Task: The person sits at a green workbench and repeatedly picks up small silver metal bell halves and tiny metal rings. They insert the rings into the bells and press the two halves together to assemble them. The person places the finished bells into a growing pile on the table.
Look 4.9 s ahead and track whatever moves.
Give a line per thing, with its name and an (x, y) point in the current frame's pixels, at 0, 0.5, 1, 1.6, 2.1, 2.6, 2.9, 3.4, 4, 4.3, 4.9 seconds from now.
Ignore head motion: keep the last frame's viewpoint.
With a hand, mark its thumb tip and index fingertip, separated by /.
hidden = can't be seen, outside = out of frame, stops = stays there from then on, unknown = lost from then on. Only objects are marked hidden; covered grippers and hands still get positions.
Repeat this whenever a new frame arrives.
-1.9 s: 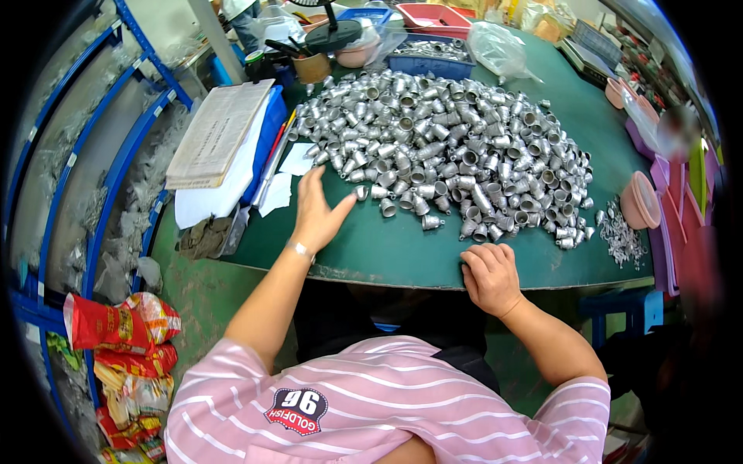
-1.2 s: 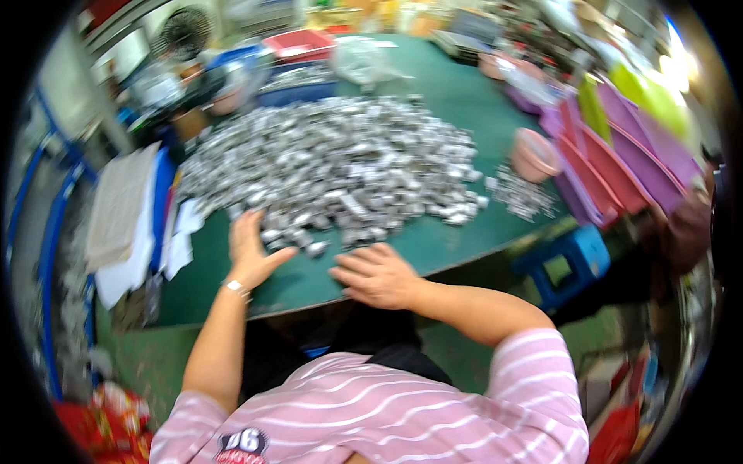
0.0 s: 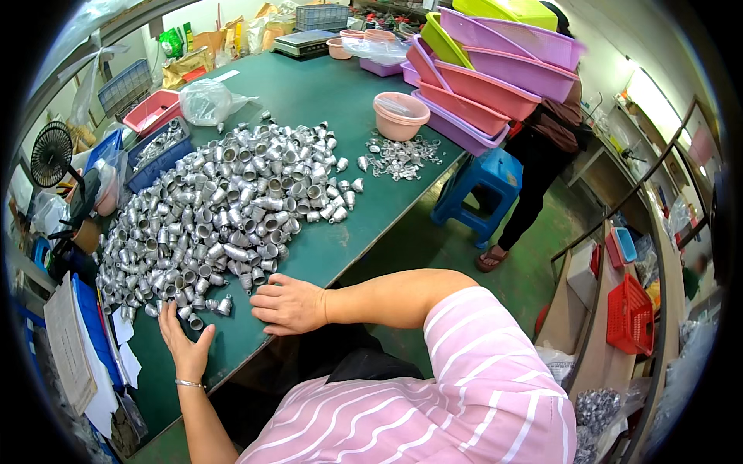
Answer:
small silver bell: (224, 306) (224, 306) (224, 306) (224, 306) (224, 306) (224, 306) (224, 306) (224, 306) (224, 306) (223, 335) (223, 343)
left hand: (207, 329)/(172, 301) (192, 360)/(171, 346) (206, 357)/(189, 347) (207, 356)/(189, 348) (208, 355)/(191, 347) (208, 355)/(191, 347) (208, 355)/(193, 346) (205, 359)/(188, 349) (229, 353)/(207, 332) (226, 349)/(215, 333) (227, 354)/(213, 335)
right hand: (271, 330)/(262, 313) (277, 328)/(266, 311) (283, 322)/(267, 306) (287, 318)/(270, 303) (288, 316)/(271, 302) (288, 316)/(271, 301) (289, 317)/(271, 302) (251, 304)/(231, 287) (247, 325)/(220, 294) (237, 335)/(223, 323) (227, 343)/(221, 325)

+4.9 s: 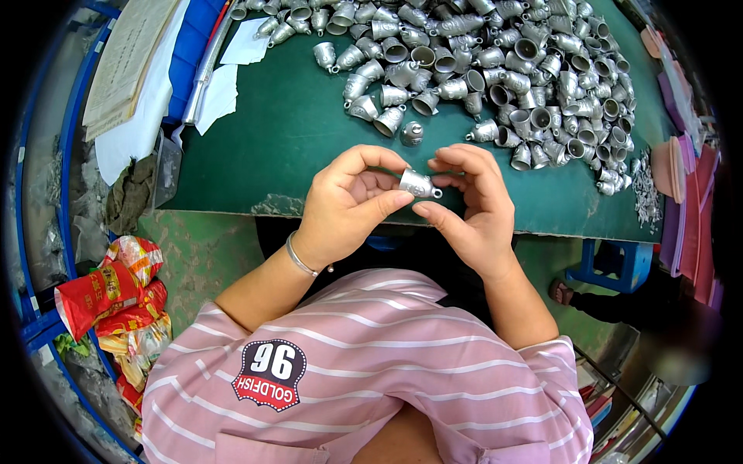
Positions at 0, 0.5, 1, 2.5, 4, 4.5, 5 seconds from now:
small silver bell: (418, 184) (420, 185) (413, 187) (339, 161) (344, 175) (349, 188) (346, 201)
small silver bell: (411, 133) (411, 133) (411, 133) (412, 149) (374, 177) (376, 177) (376, 189)
small silver bell: (483, 132) (483, 132) (483, 132) (483, 132) (475, 134) (412, 176) (420, 191)
left hand: (405, 199)/(405, 158) (409, 206)/(412, 170) (406, 203)/(403, 165) (388, 176)/(384, 145) (386, 183)/(387, 158) (406, 195)/(401, 163) (412, 208)/(409, 175)
right hand: (425, 191)/(440, 164) (429, 187)/(429, 177) (435, 188)/(433, 172) (417, 165)/(420, 136) (477, 154)/(474, 121) (428, 190)/(429, 162) (423, 205)/(435, 177)

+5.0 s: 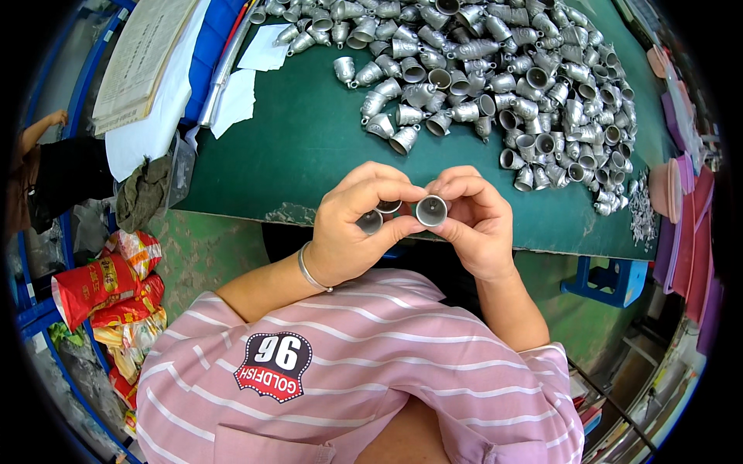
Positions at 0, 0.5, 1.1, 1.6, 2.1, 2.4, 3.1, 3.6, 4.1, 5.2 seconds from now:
small silver bell: (431, 210) (391, 197) (403, 221) (397, 218) (394, 215) (402, 222) hidden hidden hidden hidden
small silver bell: (525, 179) (486, 185) (432, 195) (429, 196) (426, 200) (432, 213) hidden hidden hidden hidden
small silver bell: hidden hidden (524, 180) (524, 180) (524, 180) (524, 180) (502, 185) (506, 186) (490, 182) (436, 197)
left hand: (421, 223)/(420, 194) (377, 180)/(405, 167) (416, 204)/(412, 175) (415, 215)/(413, 178) (414, 216)/(413, 176) (421, 226)/(423, 181) (356, 202)/(362, 203) (378, 172)/(375, 173) (347, 179)/(338, 168) (416, 217)/(425, 182)
right hand: (431, 221)/(444, 196) (509, 184)/(506, 158) (432, 207)/(443, 171) (434, 210)/(436, 183) (431, 215)/(433, 185) (424, 221)/(432, 201) (515, 192)/(509, 167) (517, 200)/(515, 170) (497, 206)/(505, 188) (450, 203)/(436, 188)

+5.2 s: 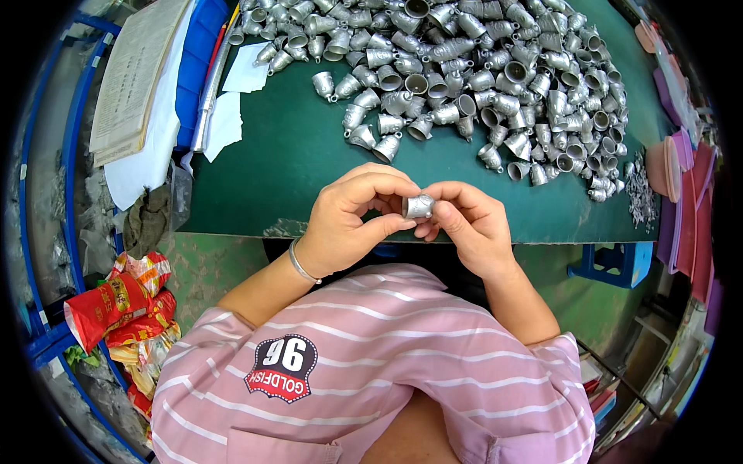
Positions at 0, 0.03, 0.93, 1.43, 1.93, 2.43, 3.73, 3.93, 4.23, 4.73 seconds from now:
small silver bell: (418, 206) (418, 207) (402, 203) (381, 218) (376, 221) (381, 225) hidden hidden hidden hidden
small silver bell: (490, 158) (490, 158) (490, 158) (427, 213) (426, 215) (427, 211) (376, 215) (380, 221) (381, 217) (380, 230)
small silver bell: (518, 145) (518, 145) (518, 145) (518, 145) (518, 145) (518, 145) (431, 208) (432, 212) (428, 209) (433, 219)
left hand: (405, 223)/(411, 189) (406, 224)/(411, 188) (390, 202)/(395, 159) (423, 223)/(417, 186) (419, 234)/(414, 199) (412, 222)/(422, 194) (417, 223)/(415, 194) (418, 231)/(414, 201) (418, 229)/(413, 195) (422, 235)/(418, 211)
right hand: (437, 208)/(423, 194) (437, 209)/(424, 194) (497, 177)/(507, 163) (437, 219)/(446, 200) (433, 227)/(441, 199) (424, 228)/(437, 221) (449, 205)/(439, 190) (458, 195)/(439, 193) (439, 221)/(442, 197) (428, 228)/(437, 206)

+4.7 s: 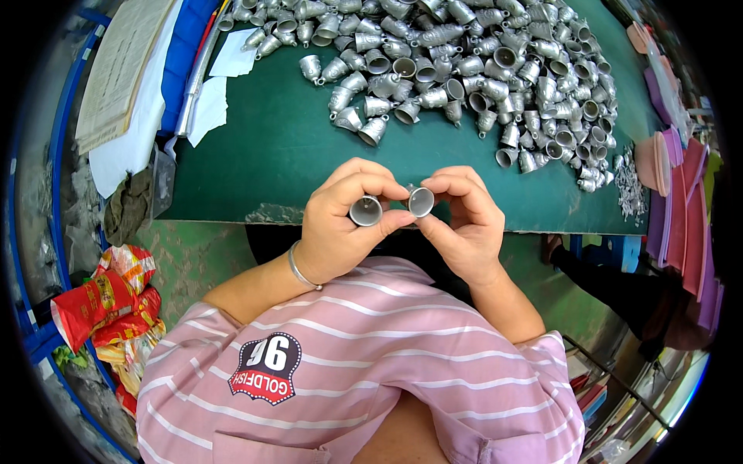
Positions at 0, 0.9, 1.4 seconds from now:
small silver bell: (506, 157) (506, 151) (460, 198)
left hand: (409, 218)/(404, 193) (346, 189)/(355, 193) (392, 248)/(397, 239)
right hand: (415, 212)/(425, 188) (515, 163)/(512, 139) (479, 187)/(456, 174)

